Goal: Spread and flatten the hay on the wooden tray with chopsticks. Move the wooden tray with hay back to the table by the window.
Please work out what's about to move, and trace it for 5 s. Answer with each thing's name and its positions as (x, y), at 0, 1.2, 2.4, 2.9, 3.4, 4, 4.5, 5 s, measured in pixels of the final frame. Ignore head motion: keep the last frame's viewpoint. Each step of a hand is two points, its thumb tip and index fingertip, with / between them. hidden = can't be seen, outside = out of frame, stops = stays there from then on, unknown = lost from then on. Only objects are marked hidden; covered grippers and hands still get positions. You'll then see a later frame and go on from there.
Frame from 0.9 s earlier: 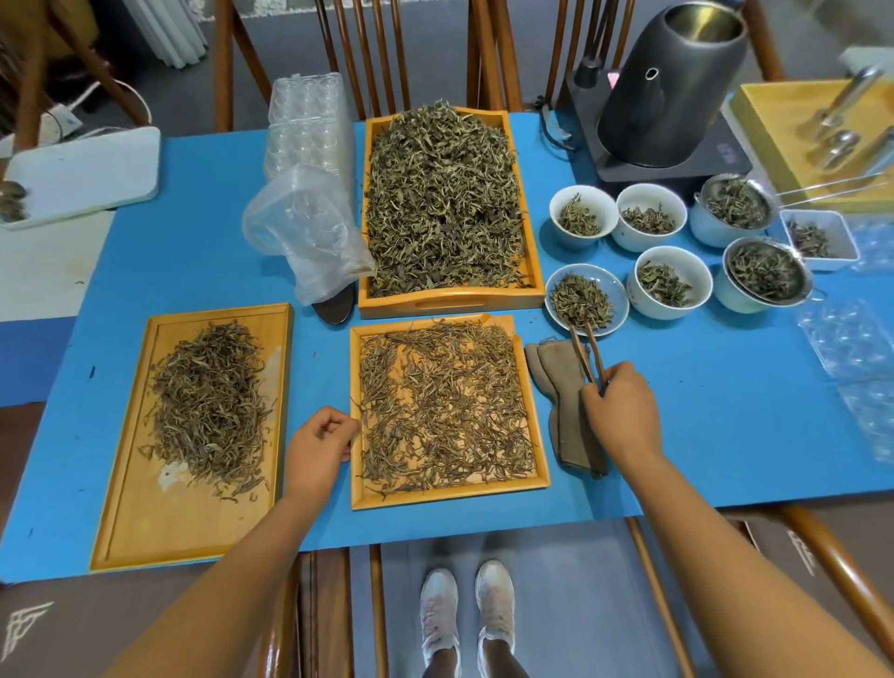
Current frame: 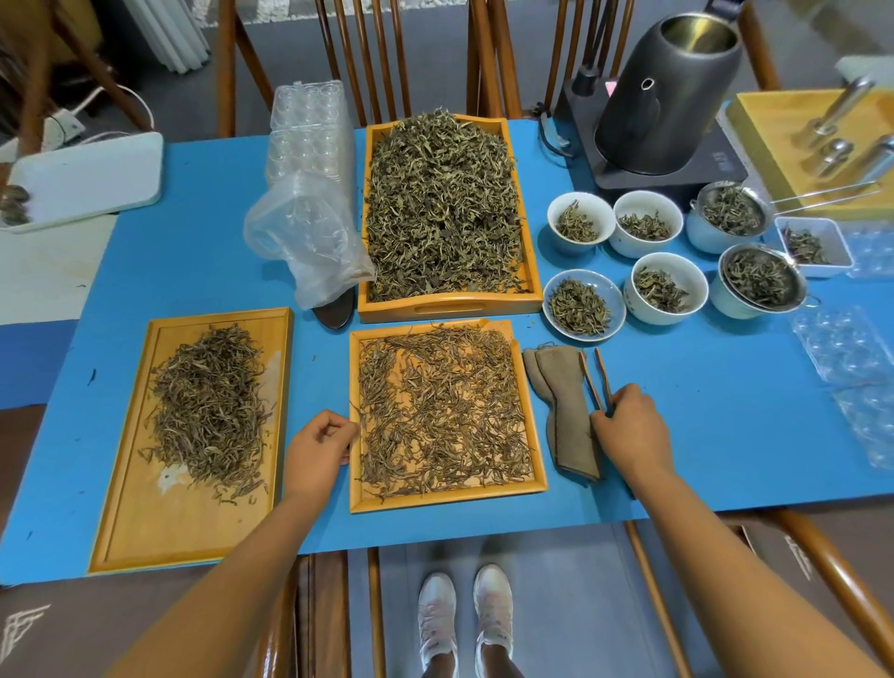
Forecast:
square wooden tray of dried leaves: (444, 412) (441, 411) (280, 245) outside hidden hidden hidden hidden
left hand: (354, 427)/(351, 440) (350, 403)/(356, 402) (106, 225)/(127, 252) unknown
right hand: (600, 412)/(617, 407) (527, 382)/(534, 384) (408, 146)/(424, 181) outside unknown

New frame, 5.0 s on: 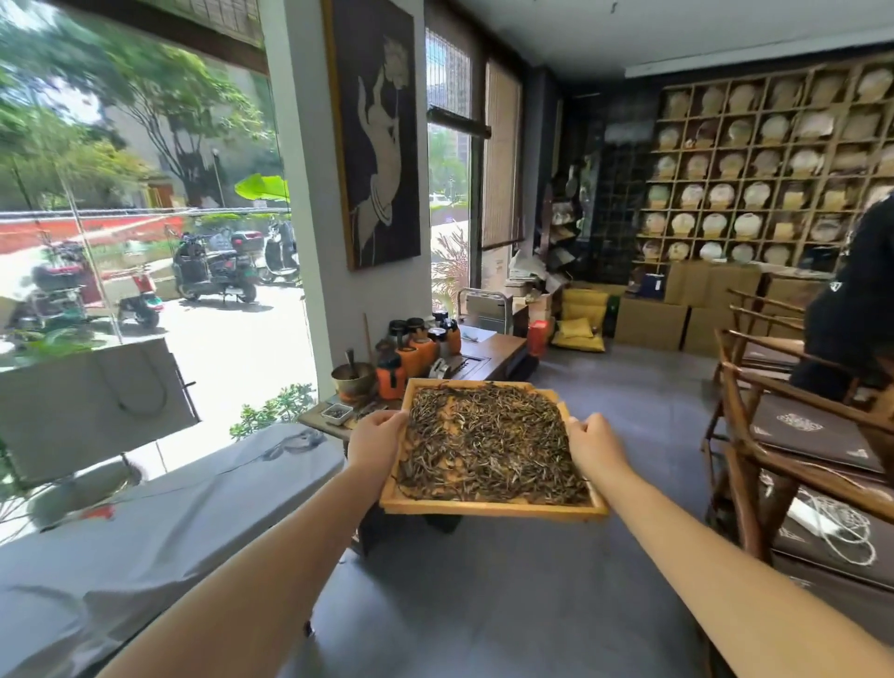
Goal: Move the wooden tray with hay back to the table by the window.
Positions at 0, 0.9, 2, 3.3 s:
square wooden tray of dried leaves: (489, 445) (441, 328) (384, 331) (407, 423)
left hand: (406, 409)/(410, 412) (396, 314)/(398, 318) (354, 331)/(360, 332) (380, 434)/(380, 438)
right hand: (575, 416)/(581, 433) (483, 310)/(486, 318) (400, 313)/(403, 318) (416, 405)/(420, 407)

